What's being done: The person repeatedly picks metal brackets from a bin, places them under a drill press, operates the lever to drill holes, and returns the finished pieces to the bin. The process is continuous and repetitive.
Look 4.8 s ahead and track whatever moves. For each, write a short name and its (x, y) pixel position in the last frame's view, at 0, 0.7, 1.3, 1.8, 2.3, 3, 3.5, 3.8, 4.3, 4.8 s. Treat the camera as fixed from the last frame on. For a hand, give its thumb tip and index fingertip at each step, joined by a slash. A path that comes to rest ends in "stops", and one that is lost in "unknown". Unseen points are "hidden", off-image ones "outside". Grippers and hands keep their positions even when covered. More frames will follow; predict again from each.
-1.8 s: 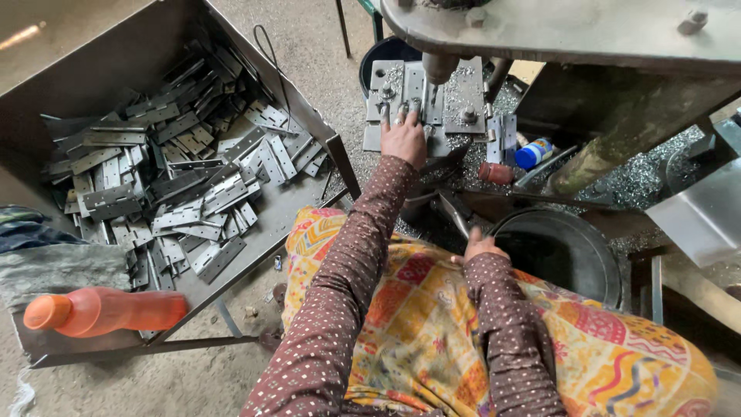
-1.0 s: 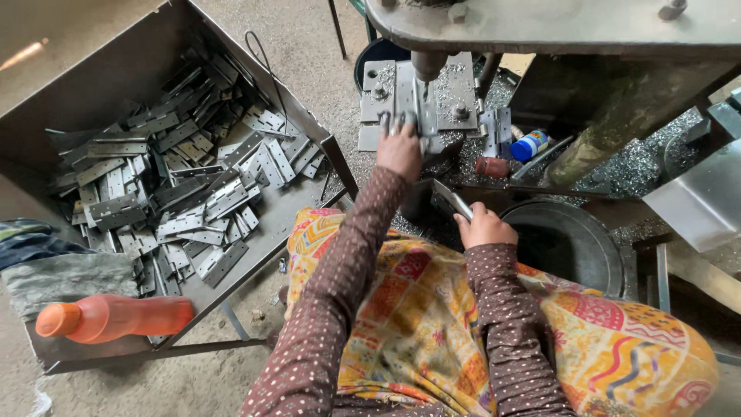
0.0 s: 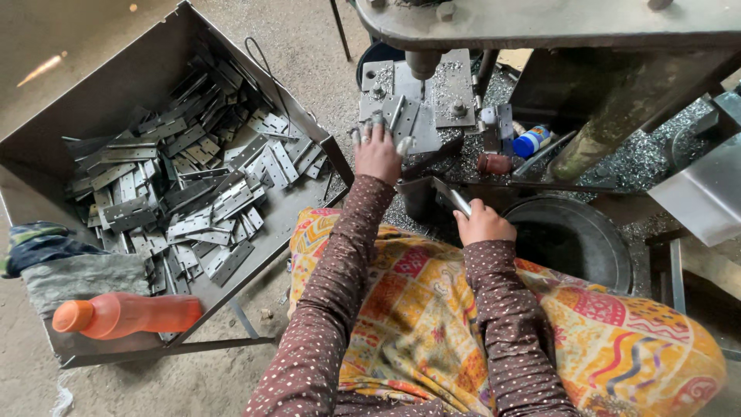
drill press lever handle: (453, 198) (455, 214) (455, 213) (457, 203) (456, 200) (472, 194) (481, 192) (475, 194) (471, 193) (458, 197)
steel hinge bracket: (396, 118) (412, 117) (412, 104) (416, 91) (413, 86) (411, 78) stops
steel hinge bracket: hidden hidden hidden hidden hidden hidden (254, 222) (242, 219) (263, 217) (263, 179)
left hand: (409, 139)/(386, 129) (413, 145)/(408, 136) (423, 135)/(407, 125) (416, 127)/(413, 121) (416, 128)/(409, 129) (347, 159)/(339, 149) (258, 224)/(253, 221) (253, 215)/(251, 215) (254, 214)/(253, 207) (261, 184)/(262, 176)
right hand: (457, 212)/(475, 211) (460, 255)/(481, 227) (454, 255)/(477, 221) (458, 240)/(480, 214) (457, 234)/(480, 213) (474, 211)/(492, 199) (488, 212)/(508, 208) (483, 213)/(500, 210) (478, 213)/(495, 207) (465, 217)/(481, 214)

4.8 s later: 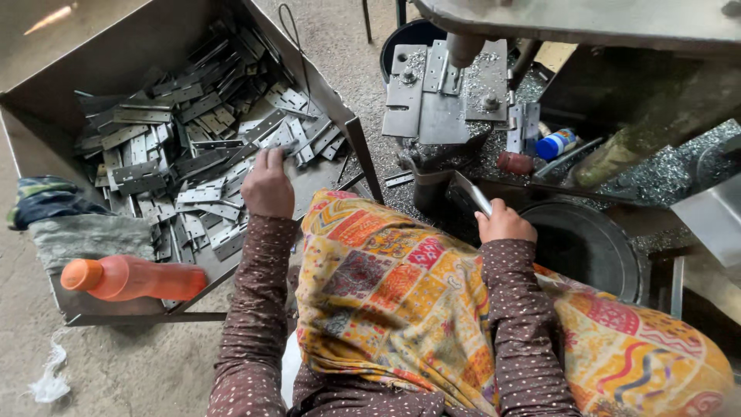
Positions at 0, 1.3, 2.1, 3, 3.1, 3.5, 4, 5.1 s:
drill press lever handle: (474, 193) (470, 211) (472, 202) (468, 212) (468, 212) (470, 194) stops
steel hinge bracket: (281, 155) (442, 108) (441, 94) (445, 67) (445, 67) (443, 109) (439, 102) (442, 108)
left hand: (279, 160)/(280, 152) (430, 146)/(428, 142) (433, 127)/(432, 125) (434, 101)/(434, 103) (439, 104)/(434, 101) (436, 150)/(436, 137) (436, 107)/(428, 100) (451, 138)/(433, 127)
right hand: (478, 214)/(495, 212) (463, 249)/(493, 221) (472, 239)/(496, 218) (467, 254)/(490, 222) (471, 246)/(490, 218) (473, 215)/(493, 213) (472, 212)/(490, 211) (475, 225)/(495, 216)

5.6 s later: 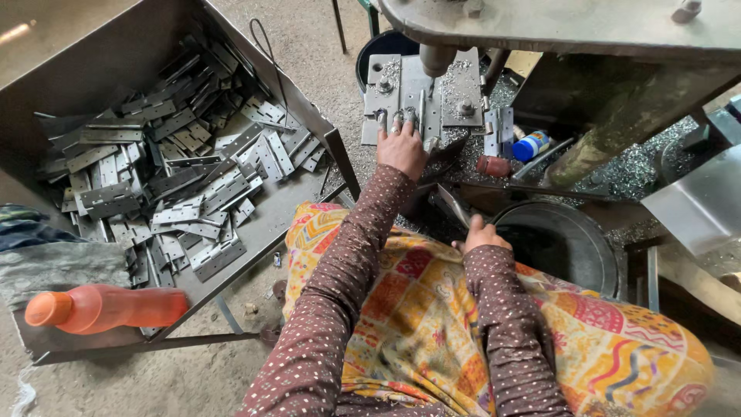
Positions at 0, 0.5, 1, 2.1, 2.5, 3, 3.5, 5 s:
drill press lever handle: (455, 206) (451, 213) (451, 212) (451, 212) (466, 197) (480, 193) (481, 196) (453, 199)
steel hinge bracket: (421, 116) (419, 115) (417, 101) (419, 76) (417, 70) stops
steel hinge bracket: hidden hidden hidden hidden hidden (208, 222) (206, 224) (417, 115)
left hand: (428, 149)/(412, 140) (414, 148)/(406, 135) (413, 127)/(409, 123) (416, 112)/(411, 113) (366, 150)/(364, 131) (223, 213)/(176, 218) (213, 233)/(184, 233) (419, 144)/(410, 135)
right hand: (454, 246)/(480, 226) (449, 254)/(471, 225) (451, 255)/(473, 224) (449, 255)/(471, 217) (466, 221)/(485, 210) (486, 215)/(504, 208) (487, 216)/(504, 212) (458, 218)/(473, 212)

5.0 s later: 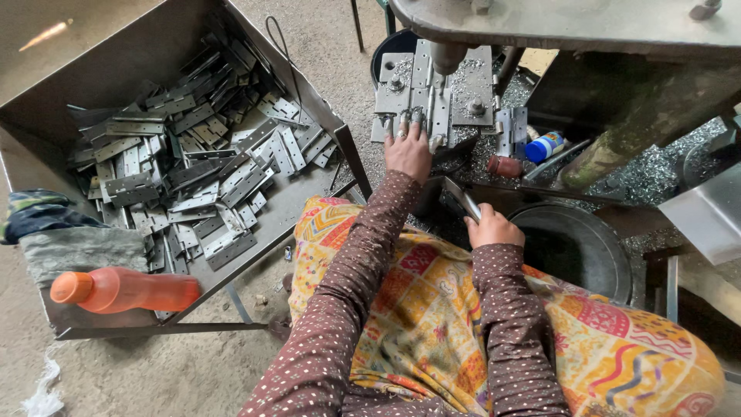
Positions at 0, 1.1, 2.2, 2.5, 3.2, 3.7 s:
steel hinge bracket: (430, 114) (431, 103) (434, 87) (433, 85) stops
left hand: (430, 142)/(421, 134) (428, 132)/(421, 127) (438, 123)/(424, 121) (432, 128)/(423, 124) (429, 111)/(422, 108) (423, 115)/(419, 118)
right hand: (467, 218)/(483, 213) (460, 249)/(486, 227) (461, 246)/(486, 223) (459, 248)/(483, 223) (462, 242)/(487, 215) (464, 229)/(484, 216)

